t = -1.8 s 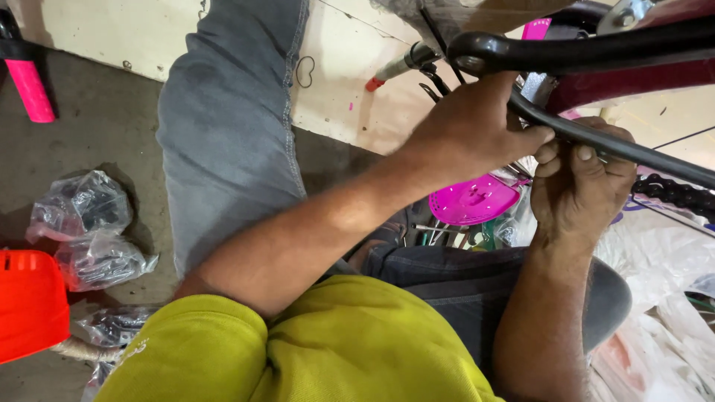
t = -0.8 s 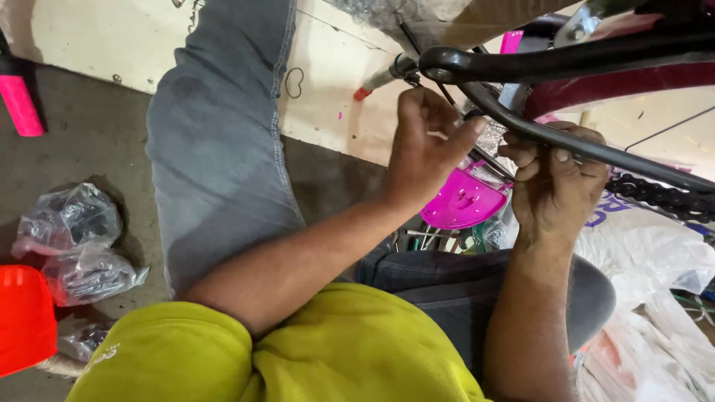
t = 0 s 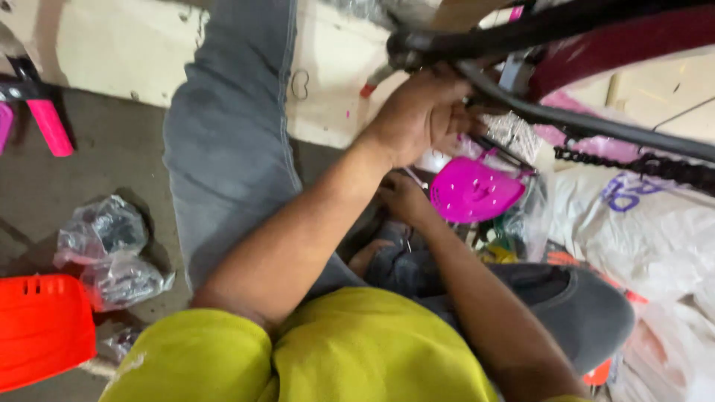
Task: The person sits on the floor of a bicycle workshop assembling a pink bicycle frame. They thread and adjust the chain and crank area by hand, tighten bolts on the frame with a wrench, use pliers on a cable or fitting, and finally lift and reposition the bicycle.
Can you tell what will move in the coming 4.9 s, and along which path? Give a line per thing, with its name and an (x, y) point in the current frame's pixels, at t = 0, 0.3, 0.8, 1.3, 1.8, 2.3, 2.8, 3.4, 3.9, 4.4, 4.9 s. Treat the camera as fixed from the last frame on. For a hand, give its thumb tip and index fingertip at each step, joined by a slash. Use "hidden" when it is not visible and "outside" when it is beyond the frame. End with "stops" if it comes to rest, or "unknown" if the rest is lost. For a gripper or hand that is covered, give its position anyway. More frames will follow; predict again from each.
silver open-ended wrench: (414, 178) (409, 184) (399, 197) (386, 213) (444, 214) (446, 192) (501, 200) (497, 136) (494, 132) (497, 130) (499, 129)
left hand: (461, 81)/(490, 69) (438, 95)/(461, 84) (453, 96)/(463, 96) (450, 105)/(462, 96) (451, 103)/(462, 102) (451, 102)/(462, 105) (450, 104)/(462, 100) (448, 107)/(460, 101) (442, 103)/(458, 94) (421, 98)/(432, 91) (445, 100)/(461, 96)
right hand: (377, 191)/(376, 183) (389, 145)/(390, 140) (359, 167)/(362, 162) (402, 235)/(396, 209) (447, 218)/(430, 208) (451, 214)/(448, 191) (522, 220)/(529, 206) (504, 159)/(503, 146) (498, 149)/(495, 146) (389, 124)/(376, 101) (502, 152)/(499, 148)

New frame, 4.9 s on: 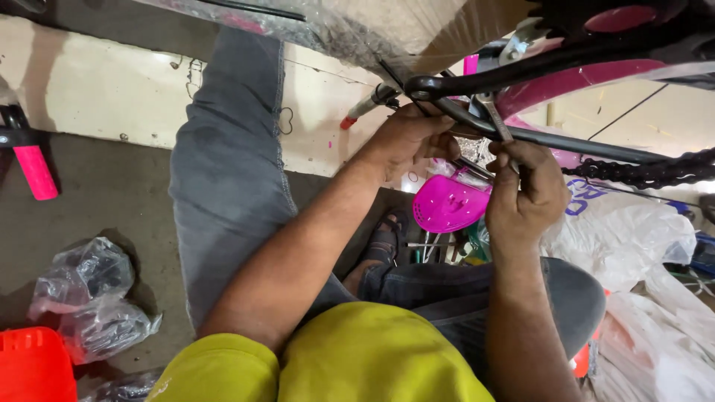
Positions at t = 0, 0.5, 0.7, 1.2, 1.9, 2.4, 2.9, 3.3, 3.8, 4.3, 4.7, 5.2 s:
silver open-ended wrench: (504, 133) (494, 131) (479, 126) (483, 127) (489, 129) (461, 102) (489, 128) (487, 124) (450, 96) (492, 129) (460, 101) (486, 126)
left hand: (449, 115)/(462, 112) (450, 115)/(461, 113) (450, 115)/(461, 119) (432, 113)/(442, 119) (452, 116)/(463, 119) (442, 121)/(452, 125) (456, 116)/(468, 121) (452, 114)/(463, 115) (433, 112)/(447, 115) (451, 114)/(463, 114) (442, 121)/(446, 131) (451, 114)/(461, 116)
right hand: (508, 152)/(505, 149) (492, 152)/(493, 145) (472, 147)/(472, 131) (414, 103)/(424, 93) (484, 151)/(482, 143) (427, 114)/(437, 98) (476, 149)/(478, 142) (478, 145)/(479, 134) (423, 116)/(430, 100) (482, 146)/(485, 142) (425, 116)/(430, 96) (470, 147)/(470, 143)

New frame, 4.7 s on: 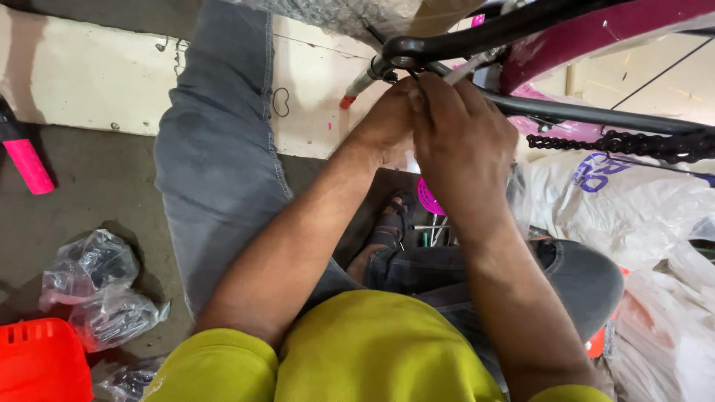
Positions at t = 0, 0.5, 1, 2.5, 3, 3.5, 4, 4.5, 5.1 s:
silver open-ended wrench: (455, 76) (486, 103) (464, 87) (470, 78) (463, 92) (488, 97) (480, 97) (501, 106) (499, 121)
left hand: (443, 99)/(448, 110) (450, 91)/(462, 92) (447, 101)/(451, 111) (439, 95)/(445, 92) (443, 93)/(446, 102) (443, 100)/(452, 102) (449, 102)/(457, 98) stops
right hand: (417, 95)/(421, 72) (469, 127)/(468, 123) (427, 111)/(432, 89) (443, 110)/(448, 84) (457, 127)/(455, 106) (490, 136)/(488, 111) (454, 135)/(457, 109) (491, 137)/(494, 123) (500, 123)/(499, 113)

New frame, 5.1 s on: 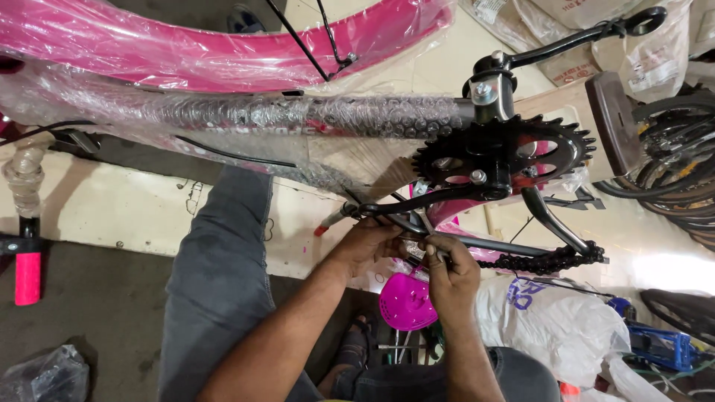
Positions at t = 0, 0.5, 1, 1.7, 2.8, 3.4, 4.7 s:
silver open-ended wrench: (429, 245) (427, 239) (414, 220) (401, 223) hidden (421, 227) (420, 228)
right hand: (430, 246)/(428, 239) (431, 243)/(430, 239) (405, 239)/(402, 222) (393, 242)/(387, 227) (387, 232)/(386, 213) (423, 252)/(416, 234) (421, 250)/(414, 237)

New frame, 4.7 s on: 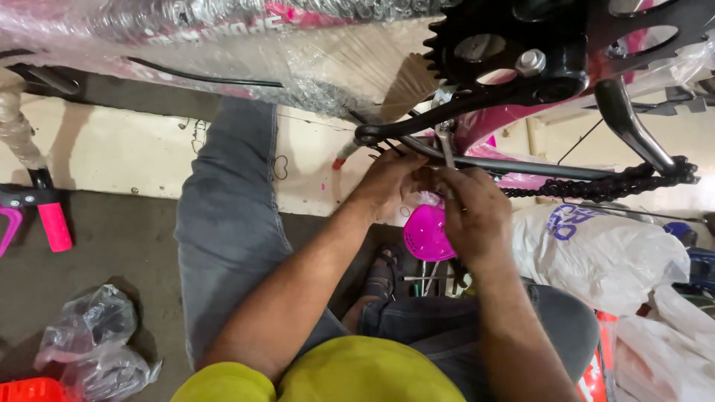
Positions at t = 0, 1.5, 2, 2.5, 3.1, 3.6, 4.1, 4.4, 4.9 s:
silver open-ended wrench: (449, 160) (445, 159) (445, 158) (429, 154) (408, 149) (445, 160) (453, 162) (446, 158) (437, 151)
left hand: (425, 154)/(434, 152) (427, 149)/(432, 152) (426, 150)/(435, 158) (421, 157)/(421, 172) (424, 165)/(431, 161) (426, 153)/(435, 160) (428, 154)/(439, 166) (427, 152)/(438, 160) (428, 157)/(430, 170)
right hand: (450, 186)/(442, 171) (446, 187)/(436, 171) (442, 184)/(433, 171) (414, 173)/(413, 154) (399, 178)/(394, 159) (448, 186)/(430, 172) (457, 189)/(444, 172) (444, 183)/(435, 167) (423, 180)/(417, 169)

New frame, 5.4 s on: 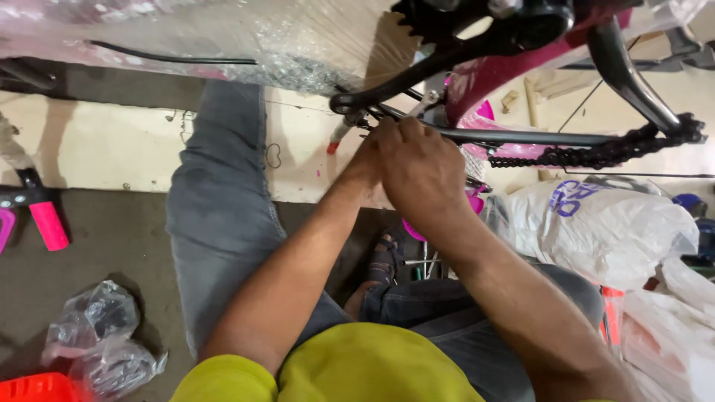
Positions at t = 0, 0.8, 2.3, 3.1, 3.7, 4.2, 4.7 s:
silver open-ended wrench: (414, 113) (449, 122) (425, 120) (425, 133) (446, 120) (438, 122) (415, 123)
left hand: (414, 153)/(411, 145) (418, 122)/(431, 129) (415, 122)/(422, 133) (412, 121)/(422, 133) (415, 124)/(429, 129) (414, 123)/(429, 128) (413, 131)/(424, 135)
right hand: (390, 146)/(389, 129) (460, 149)/(450, 134) (406, 156)/(409, 128) (427, 163)/(413, 148) (459, 146)/(447, 133) (441, 154)/(431, 142) (401, 153)/(398, 139)

